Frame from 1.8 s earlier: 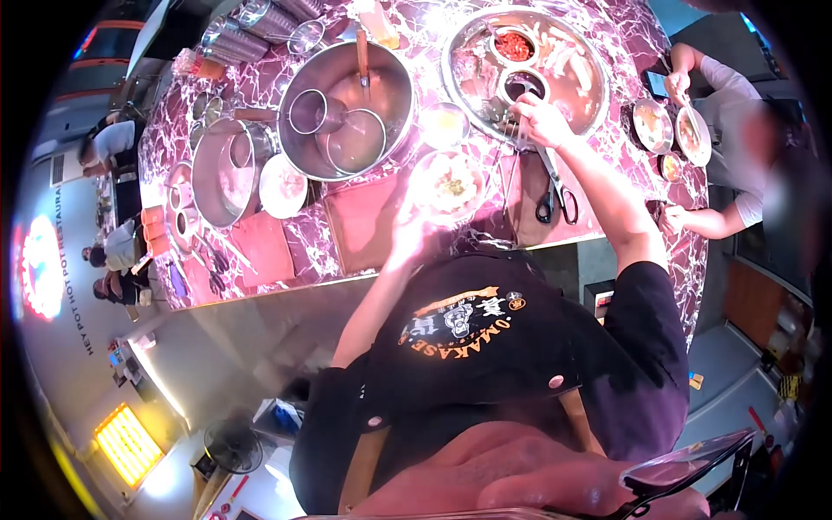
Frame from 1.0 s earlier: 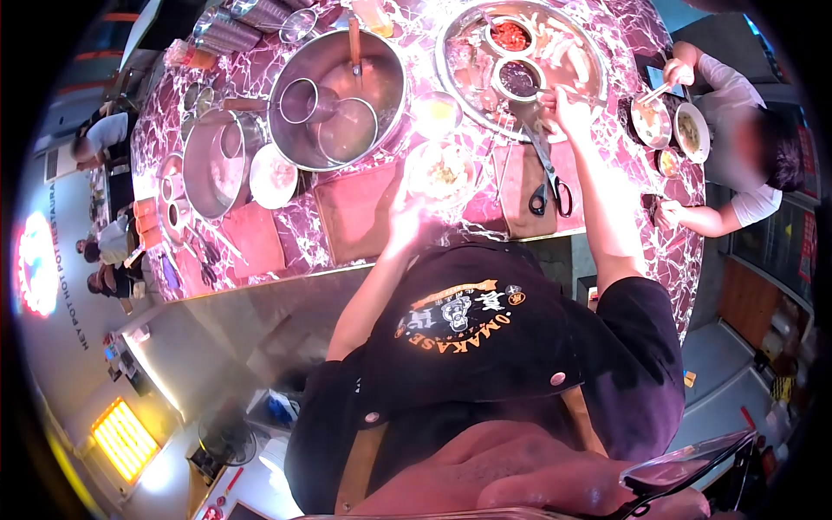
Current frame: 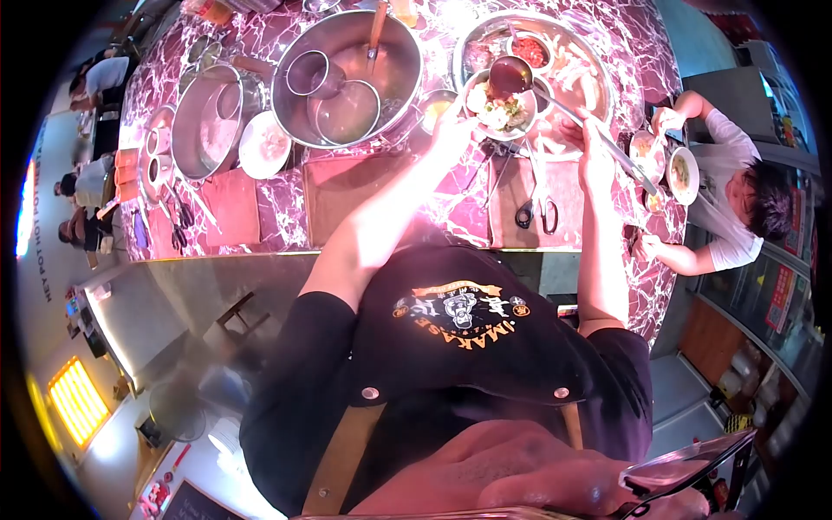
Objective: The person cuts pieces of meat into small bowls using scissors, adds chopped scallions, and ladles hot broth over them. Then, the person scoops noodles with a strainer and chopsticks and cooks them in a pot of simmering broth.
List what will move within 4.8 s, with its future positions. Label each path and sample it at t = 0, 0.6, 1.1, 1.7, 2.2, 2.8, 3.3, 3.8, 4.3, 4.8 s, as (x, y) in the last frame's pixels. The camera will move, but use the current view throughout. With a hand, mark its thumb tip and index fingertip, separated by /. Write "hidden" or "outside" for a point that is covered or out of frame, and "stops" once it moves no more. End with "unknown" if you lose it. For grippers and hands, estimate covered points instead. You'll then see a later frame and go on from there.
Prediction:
bowl of meat and scallions: (499, 105) (485, 96) (469, 102) (471, 91) (480, 80) (412, 61) (410, 71) (412, 84) outside outside
long steel ladle: (546, 96) (533, 108) (537, 144) (576, 102) (523, 109) (462, 166) (420, 141) (433, 145) stops
left hand: (477, 123)/(472, 89) (465, 111)/(456, 85) (451, 122)/(441, 95) (450, 115)/(439, 88) (454, 103)/(445, 81) (394, 88)/(379, 62) (387, 100)/(375, 73) (382, 113)/(373, 82) (368, 76)/(361, 60) (313, 188)/(313, 183)
right hand: (590, 121)/(575, 111) (563, 146)/(553, 129) (557, 121)/(556, 110) (611, 132)/(600, 120) (553, 134)/(547, 119) (474, 171)/(474, 170) (408, 177)/(405, 165) (460, 91)/(458, 93) (496, 0)/(497, 2) outside

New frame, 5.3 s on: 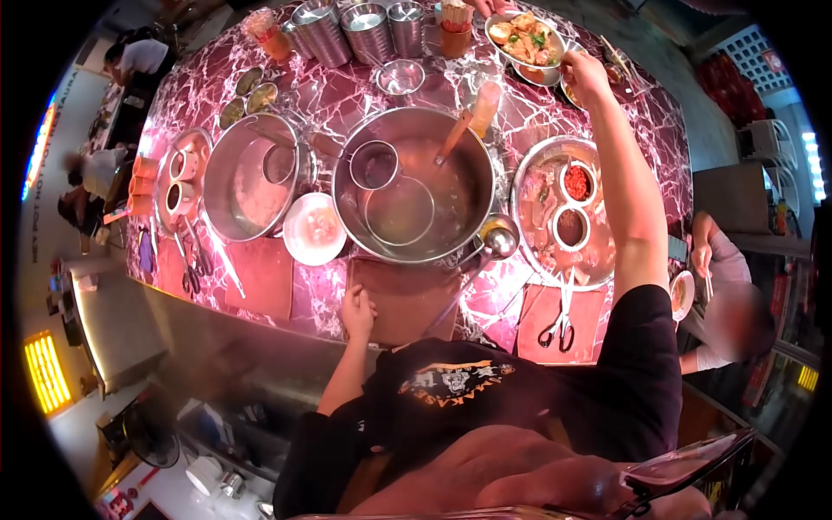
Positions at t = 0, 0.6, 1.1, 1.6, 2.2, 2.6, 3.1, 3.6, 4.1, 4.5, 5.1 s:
empty white bowl: hidden hidden hidden hidden hidden hidden (199, 478) (199, 478) (195, 477) (187, 366) (252, 274)
left hand: (363, 292)/(362, 287) (365, 291)/(363, 287) (366, 293)/(362, 286) (365, 290)/(357, 278) (344, 328)/(346, 319) (309, 347)/(314, 351) (247, 448)/(255, 445) (204, 480)/(209, 477) (209, 469)/(213, 467) (198, 388)/(200, 382) (259, 358)/(265, 361)
right hand: (561, 54)/(561, 56) (541, 43)/(540, 50) (586, 148)/(578, 159) (436, 338)/(438, 337) (379, 326)/(382, 323) (377, 321)/(384, 323) (341, 333)/(350, 330) (263, 346)/(271, 337) (371, 338)/(385, 327) (355, 331)/(360, 318) (309, 343)/(309, 338)

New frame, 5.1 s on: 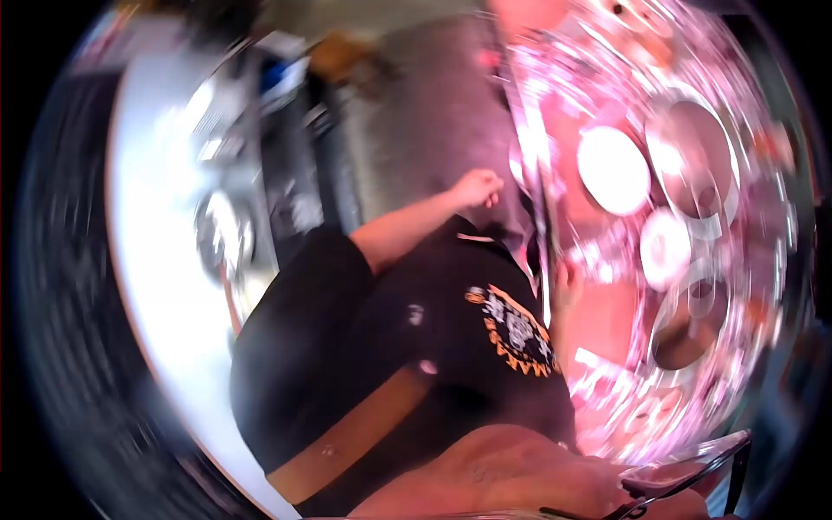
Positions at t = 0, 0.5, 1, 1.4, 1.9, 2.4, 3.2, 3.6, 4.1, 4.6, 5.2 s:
wooden-handled noodle strainer: (224, 266) (222, 260) (228, 254) (223, 256) (214, 267) (207, 279) (213, 261) (217, 265) (212, 264) (201, 268) (221, 258)
pair of long black chopsticks: (224, 250) (224, 250) (224, 250) (206, 196) (232, 196) (238, 189) (151, 175) (180, 223) (217, 210) (199, 192) (187, 222)
left hand: (501, 182)/(499, 191) (218, 294)/(215, 296) (234, 290)/(240, 284) (231, 294)/(230, 286) (231, 302)/(231, 297) (220, 317)/(222, 310) (200, 312)/(203, 308) (195, 315)/(200, 311) (198, 316)/(204, 304) (198, 326)/(202, 313) (202, 327)/(209, 317)
right hand: (562, 263)/(563, 259) (410, 199)/(411, 194) (243, 273)/(232, 272) (189, 208)/(190, 210) (212, 188)/(217, 191) (234, 165)/(232, 175) (137, 172)/(139, 186) (150, 240)/(156, 238) (190, 213)/(198, 213) (176, 177)/(179, 189) (164, 244)/(169, 240)

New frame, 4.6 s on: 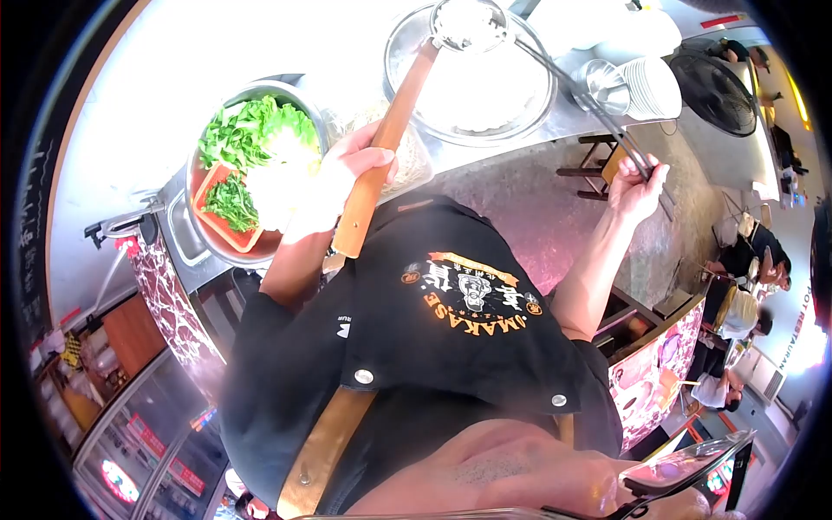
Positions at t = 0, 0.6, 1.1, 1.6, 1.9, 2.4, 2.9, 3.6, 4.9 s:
wooden-handled noodle strainer: (439, 42) (469, 100) (459, 84) (558, 138) (640, 352) (574, 488) (576, 467) (587, 466) (574, 478)
pair of long black chopsticks: (598, 114) (583, 113) (575, 132) (634, 250) (619, 390) (550, 492) (561, 472) (565, 474) (551, 487)
left hand: (390, 152)/(408, 137) (388, 162)/(407, 165) (396, 166)/(412, 163) (423, 201)/(434, 181) (596, 348)/(591, 333) (584, 479)/(578, 475) (581, 461)/(576, 459) (588, 460)/(585, 458) (581, 471)/(576, 471)
right hand: (668, 171)/(650, 159) (603, 108)/(595, 105) (603, 127)/(592, 127) (649, 251)/(647, 245) (622, 401)/(623, 398) (546, 492)/(546, 490) (558, 470)/(559, 468) (560, 473)/(560, 471) (556, 483)/(555, 481)

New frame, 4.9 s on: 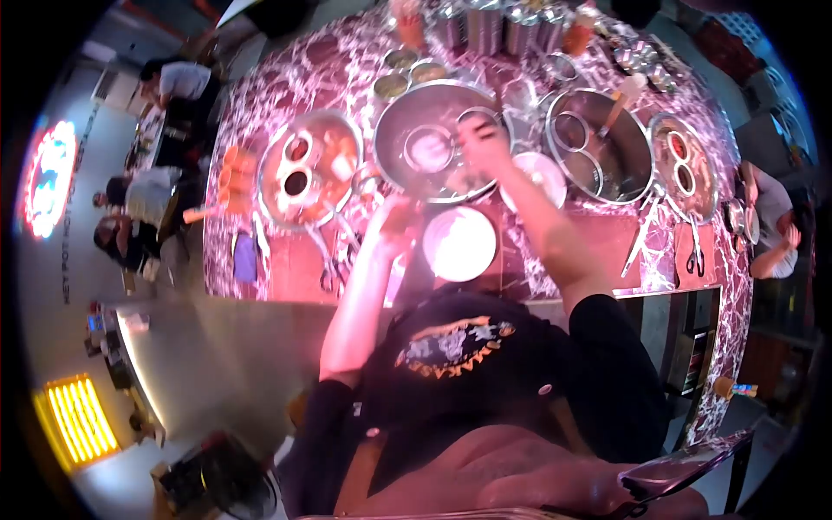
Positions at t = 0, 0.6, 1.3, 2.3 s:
pair of long black chopsticks: (471, 138) (460, 152) (461, 159) (465, 149)
right hand: (458, 136)/(458, 135) (460, 140)/(459, 148) (463, 150)/(464, 153) (466, 139)/(464, 140)

